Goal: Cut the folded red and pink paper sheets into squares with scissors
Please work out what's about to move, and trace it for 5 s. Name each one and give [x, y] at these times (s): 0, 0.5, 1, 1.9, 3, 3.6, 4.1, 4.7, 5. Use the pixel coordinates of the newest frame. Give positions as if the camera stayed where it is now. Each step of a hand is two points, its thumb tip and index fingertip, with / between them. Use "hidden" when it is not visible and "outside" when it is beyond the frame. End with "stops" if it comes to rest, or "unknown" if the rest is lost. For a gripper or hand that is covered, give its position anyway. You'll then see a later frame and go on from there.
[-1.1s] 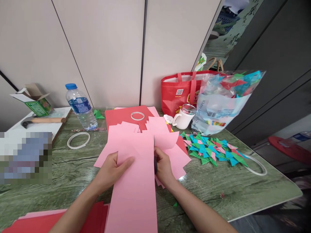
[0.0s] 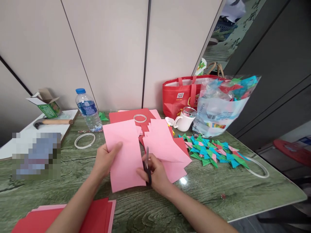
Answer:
black-handled scissors: [147, 168] [181, 140] [158, 153] [155, 152] [161, 145] [174, 140] [171, 141] [147, 162] [147, 163]
pink paper sheet: [124, 155] [162, 128] [171, 151] stops
creased pink paper square: hidden [126, 143] [126, 143] [142, 142] [132, 141] [140, 130] [132, 121] [130, 117] [134, 119]
left hand: [121, 142]/[120, 146] [130, 158]/[118, 140] [124, 158]/[117, 140] [137, 159]/[120, 131] [132, 154]/[134, 149] [128, 149]/[131, 143] [123, 144]/[125, 138] [123, 144]/[125, 136] [125, 147]/[128, 139]
right hand: [139, 171]/[143, 163] [171, 143]/[173, 135] [152, 154]/[151, 150] [145, 156]/[145, 144] [152, 145]/[156, 141] [165, 137]/[169, 135] [161, 140]/[165, 136] [139, 168]/[138, 161] [138, 168]/[137, 160]

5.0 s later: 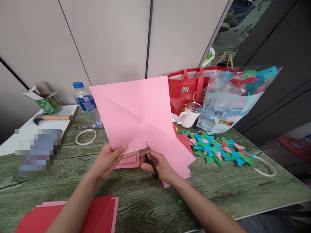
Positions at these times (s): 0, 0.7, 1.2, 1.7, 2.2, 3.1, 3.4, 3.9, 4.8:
black-handled scissors: [150, 161] [151, 163] [149, 163] [149, 162] [149, 162] [149, 163] [150, 161] [169, 151] [174, 139]
creased pink paper square: [136, 116] [136, 115] [135, 116] [135, 117] [136, 117] [137, 116] [137, 116] [132, 116] [139, 144]
left hand: [127, 145]/[130, 136] [128, 145]/[131, 137] [127, 144]/[130, 136] [127, 144]/[130, 136] [128, 145]/[131, 138] [128, 146]/[132, 139] [126, 144]/[128, 141] [122, 141]/[122, 135] [120, 151]/[122, 143]
right hand: [141, 167]/[140, 158] [140, 171]/[140, 158] [140, 172]/[140, 159] [139, 171]/[139, 159] [139, 171]/[139, 159] [139, 171]/[139, 159] [139, 168]/[140, 157] [159, 148]/[159, 148] [164, 139]/[164, 136]

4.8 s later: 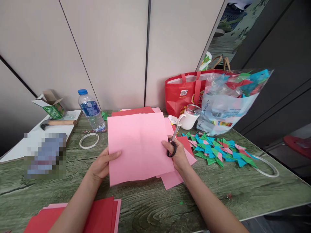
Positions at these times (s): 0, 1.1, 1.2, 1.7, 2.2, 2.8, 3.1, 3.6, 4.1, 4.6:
black-handled scissors: [173, 140] [173, 142] [173, 142] [173, 142] [174, 140] [148, 167] [148, 168] stops
creased pink paper square: [139, 146] [143, 141] [144, 140] [145, 136] [142, 132] [127, 116] [130, 117] [136, 120] [139, 122] [139, 122]
left hand: [121, 153]/[124, 145] [130, 152]/[134, 147] [130, 152]/[135, 147] [132, 152]/[136, 147] [129, 149]/[133, 145] [121, 141]/[123, 135] [124, 143]/[126, 138] [128, 146]/[130, 142] stops
right hand: [163, 141]/[164, 138] [162, 143]/[165, 140] [162, 143]/[165, 140] [163, 141]/[166, 140] [163, 140]/[164, 136] [141, 178]/[143, 171] [140, 176]/[141, 167] stops

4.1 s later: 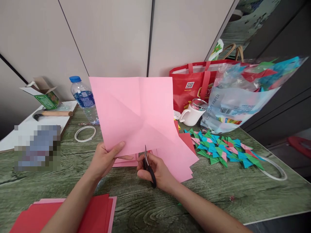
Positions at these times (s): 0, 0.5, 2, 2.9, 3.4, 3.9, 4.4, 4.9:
black-handled scissors: [148, 167] [148, 168] [149, 168] [148, 165] [150, 165] [150, 164] [151, 160] [154, 156]
creased pink paper square: [138, 116] [137, 116] [138, 116] [137, 116] [140, 119] [140, 119] [141, 117] [149, 112]
left hand: [125, 144]/[128, 139] [125, 144]/[128, 139] [126, 144]/[129, 139] [127, 146]/[129, 140] [128, 146]/[132, 140] [129, 147]/[132, 142] [130, 145]/[133, 140] [135, 141]/[138, 136]
right hand: [136, 175]/[139, 164] [136, 176]/[139, 164] [136, 176]/[139, 165] [137, 171]/[140, 165] [138, 171]/[141, 163] [138, 169]/[141, 162] [140, 165]/[143, 161] [143, 158]/[146, 155]

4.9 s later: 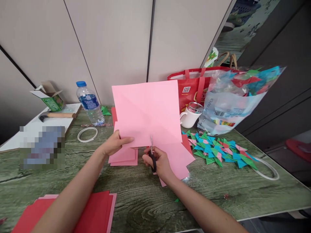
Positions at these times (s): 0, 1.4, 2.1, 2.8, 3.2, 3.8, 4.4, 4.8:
creased pink paper square: [148, 114] [144, 121] [144, 121] [144, 121] [147, 124] [147, 124] [147, 124] [143, 124]
left hand: [135, 141]/[138, 136] [130, 137]/[131, 134] [130, 139]/[131, 135] [130, 137]/[131, 134] [133, 140]/[133, 136] [132, 139]/[133, 136] [133, 139]/[134, 136] [128, 134]/[130, 134]
right hand: [142, 156]/[145, 154] [139, 163]/[142, 159] [139, 163]/[143, 161] [139, 163]/[144, 162] [140, 162]/[142, 163] [140, 161]/[143, 164] [141, 160]/[144, 163] [141, 160]/[146, 161]

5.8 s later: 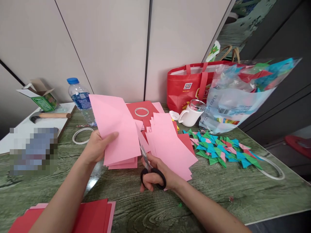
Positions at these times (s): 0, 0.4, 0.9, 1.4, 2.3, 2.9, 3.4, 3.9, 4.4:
black-handled scissors: [149, 168] [163, 166] [149, 168] [151, 164] [153, 164] [155, 167] [155, 167] [156, 168] [155, 159]
creased pink paper square: [121, 129] [122, 131] [129, 134] [135, 130] [140, 135] [138, 137] [139, 136] [139, 136] [144, 137]
left hand: [119, 133]/[119, 129] [118, 133]/[117, 130] [126, 139]/[126, 140] [125, 137]/[124, 134] [129, 143]/[129, 139] [130, 143]/[131, 137] [131, 144]/[132, 138] [131, 144]/[132, 139] [133, 146]/[134, 143]
right hand: [145, 180]/[144, 169] [170, 171]/[155, 168] [156, 177]/[134, 159] [142, 172]/[141, 145] [140, 173]/[141, 153] [141, 173]/[143, 161] [140, 172]/[144, 163] [142, 169]/[145, 165] [142, 165]/[145, 156]

